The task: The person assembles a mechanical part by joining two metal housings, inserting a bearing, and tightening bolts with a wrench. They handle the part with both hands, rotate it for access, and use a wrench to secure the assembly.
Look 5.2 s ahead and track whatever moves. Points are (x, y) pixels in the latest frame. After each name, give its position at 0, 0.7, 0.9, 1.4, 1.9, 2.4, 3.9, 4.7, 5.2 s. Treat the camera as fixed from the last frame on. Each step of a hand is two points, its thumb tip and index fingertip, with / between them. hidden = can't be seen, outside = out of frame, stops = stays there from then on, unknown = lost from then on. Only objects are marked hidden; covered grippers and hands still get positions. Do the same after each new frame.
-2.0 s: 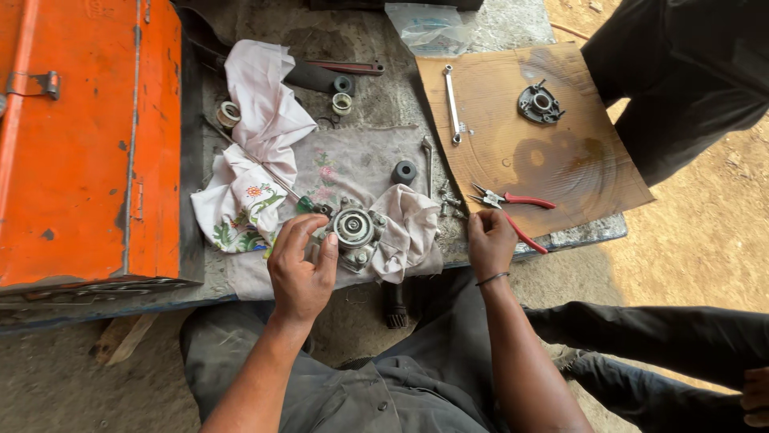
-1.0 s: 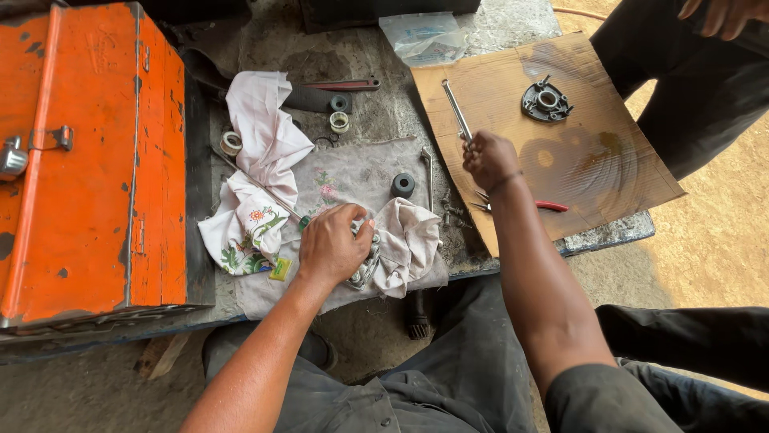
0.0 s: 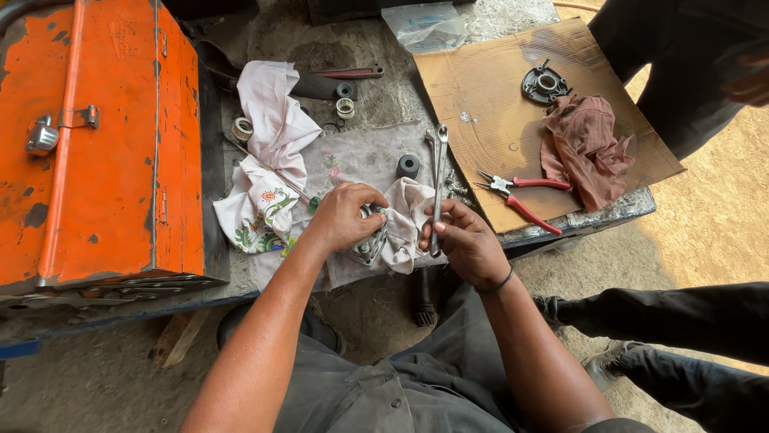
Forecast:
silver ring wrench: (439, 191) (441, 192) (440, 223) (383, 273) (448, 228) (368, 274) (412, 263) (445, 239) (371, 273)
left hand: (381, 217)/(383, 205) (386, 207)/(385, 204) (388, 206)/(385, 204) (389, 205)/(384, 204) (385, 205)/(381, 204) (386, 209)/(382, 206) (392, 201)/(381, 204) (388, 207)/(384, 205) (385, 210)/(379, 205)
right hand: (438, 223)/(429, 212) (408, 199)/(430, 204) (413, 215)/(422, 214) (384, 249)/(373, 261) (437, 212)/(413, 213) (369, 267)/(363, 268) (413, 263)/(402, 266) (431, 232)/(421, 241) (374, 261)/(369, 268)

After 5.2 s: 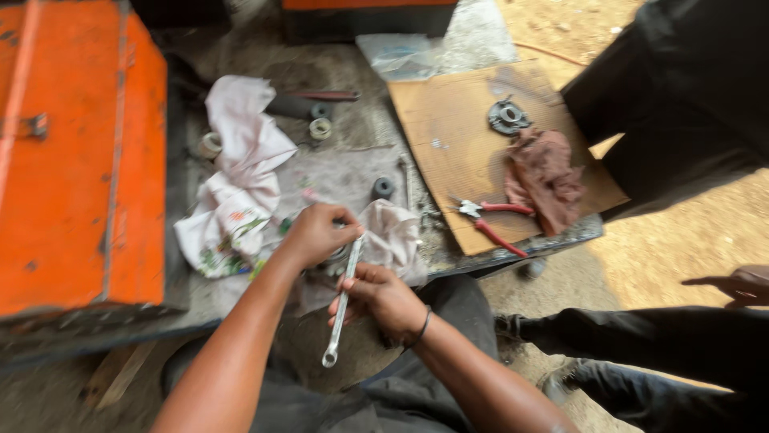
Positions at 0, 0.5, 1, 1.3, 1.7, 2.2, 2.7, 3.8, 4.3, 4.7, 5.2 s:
silver ring wrench: (345, 297) (399, 264) (404, 256) (408, 251) (425, 244) (382, 296) (411, 254) (415, 257) (406, 279) (415, 266) (442, 294)
metal housing assembly with bearing: (336, 245) (331, 251) (334, 225) (342, 243) (340, 247) (345, 245) (333, 251) (336, 251) (349, 256) (345, 246) (335, 240)
left hand: (359, 232)/(352, 227) (348, 231)/(345, 228) (366, 224)/(363, 219) (361, 223)/(356, 218) (362, 234)/(357, 230) (366, 232)/(359, 228) (356, 238)/(349, 231) (357, 279)/(354, 225) (362, 268)/(353, 224) (347, 279)/(359, 209) (350, 250)/(312, 205)
right hand: (348, 285)/(342, 292) (388, 262)/(377, 263) unknown

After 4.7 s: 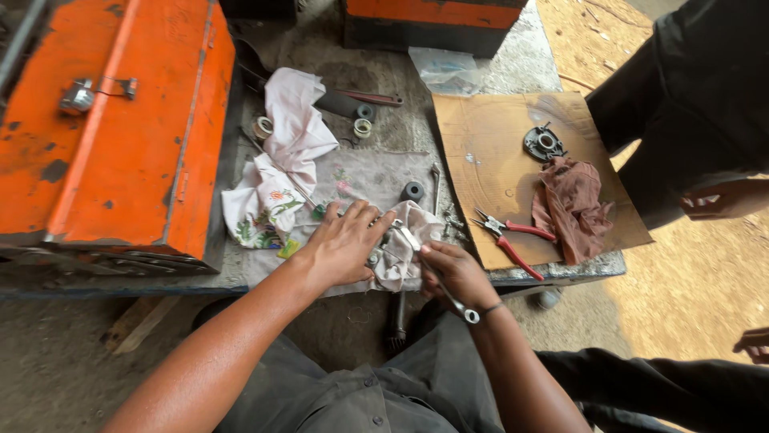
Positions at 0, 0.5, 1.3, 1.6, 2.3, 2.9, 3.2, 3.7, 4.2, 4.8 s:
silver ring wrench: (434, 271) (456, 301) (438, 240) (436, 225) (392, 298) (438, 260) (405, 300) (423, 285) (436, 259) (433, 279)
left hand: (368, 272)/(389, 208) (374, 245)/(345, 197) (373, 238)/(382, 192) (384, 241)/(380, 198) (393, 224)/(380, 197) (387, 213)/(375, 198) (388, 211)/(376, 200) (387, 211)/(375, 202) (390, 213)/(376, 201) (389, 234)/(376, 203)
right hand: (425, 247)/(418, 260) (445, 278)/(438, 293) (400, 240)/(421, 246) (405, 232)/(419, 232) (387, 268)/(379, 272) (412, 250)/(407, 258) (394, 264)/(386, 274) (404, 260)/(397, 278) (400, 249)/(406, 266) (401, 256)/(405, 277)

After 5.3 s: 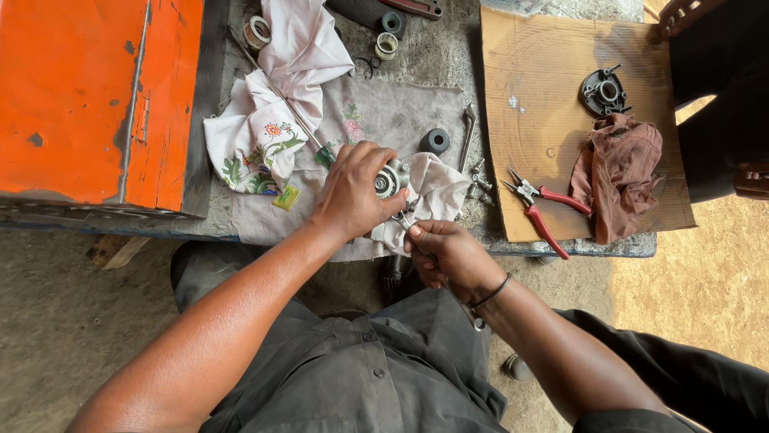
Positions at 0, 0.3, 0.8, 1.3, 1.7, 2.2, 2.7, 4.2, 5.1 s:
silver ring wrench: (440, 271) (425, 282) (401, 286) (467, 213) (469, 146) (451, 188) (429, 207) (408, 229) (462, 142)
metal housing assembly with bearing: (382, 188) (380, 190) (378, 188) (378, 181) (376, 174) (372, 174) stops
left hand: (404, 193)/(391, 155) (403, 197)/(390, 157) (399, 193)/(387, 157) (397, 191)/(394, 150) (396, 171)/(392, 148) (400, 157)/(388, 155) stops
right hand: (411, 228)/(410, 250) (406, 234)/(401, 255) (398, 233)/(387, 249) (426, 180)/(423, 191) (411, 156)/(429, 163) (405, 162)/(405, 174) (397, 161)/(401, 171) (401, 173)/(395, 180) (421, 150)/(414, 156)

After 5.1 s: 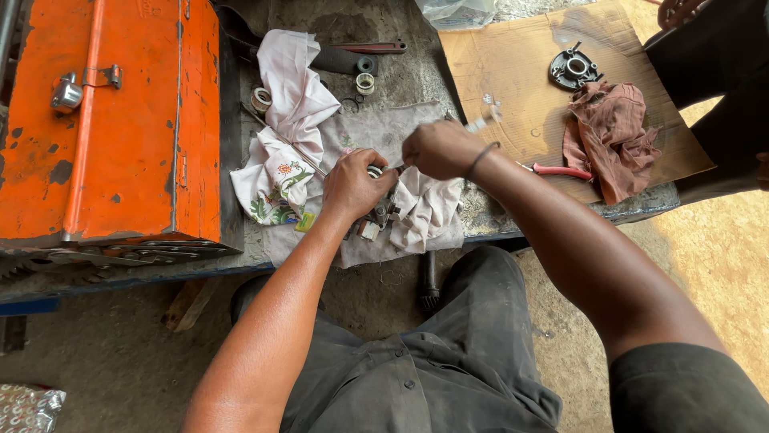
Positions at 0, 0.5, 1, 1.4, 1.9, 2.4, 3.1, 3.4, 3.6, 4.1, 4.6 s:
silver ring wrench: (447, 142) (427, 224) (423, 225) (455, 161) (418, 228) (447, 146) (438, 156) (417, 232) (437, 187) (430, 133) (424, 220)
right hand: (412, 158)/(409, 166) (400, 183)/(396, 188) (401, 192)/(396, 193) (416, 168)/(414, 171) (404, 189)/(402, 192) (418, 154)/(415, 155) (414, 165)/(411, 167) (398, 191)/(395, 197) (405, 181)/(404, 181) (405, 154)/(403, 154) (410, 199)/(414, 191)

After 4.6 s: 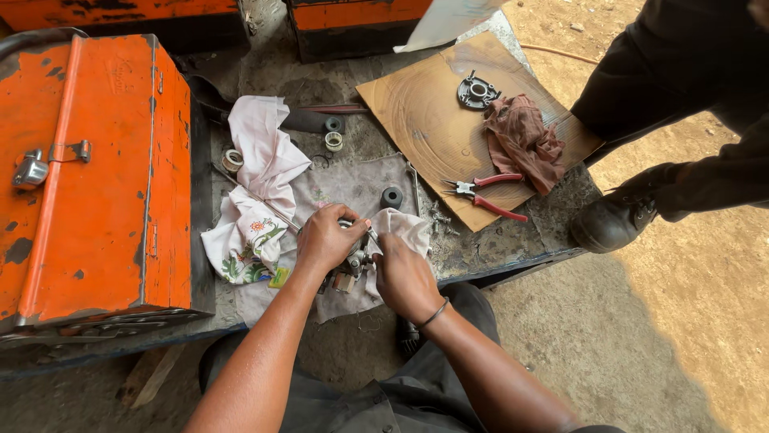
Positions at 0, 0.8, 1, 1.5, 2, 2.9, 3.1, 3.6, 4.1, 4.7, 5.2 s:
silver ring wrench: (396, 267) (427, 241) (425, 230) (428, 229) (427, 238) (400, 181) (393, 182) (393, 180) (413, 192) (417, 199) (413, 194)
left hand: (368, 224)/(354, 222) (370, 230)/(356, 225) (369, 228)/(356, 223) (360, 284)/(356, 218) (364, 279)/(352, 220) (366, 280)/(361, 214) (366, 281)/(362, 216) (370, 284)/(357, 218) (373, 287)/(353, 220) (370, 285)/(356, 219) (385, 270)/(313, 214)
right hand: (382, 248)/(385, 240) (383, 232)/(394, 237) (379, 231)/(390, 232) (381, 232)/(392, 232) (381, 231)/(386, 233) (375, 225)/(379, 213) (375, 223)/(377, 207) (378, 226)/(388, 205) (379, 229)/(393, 214) stops

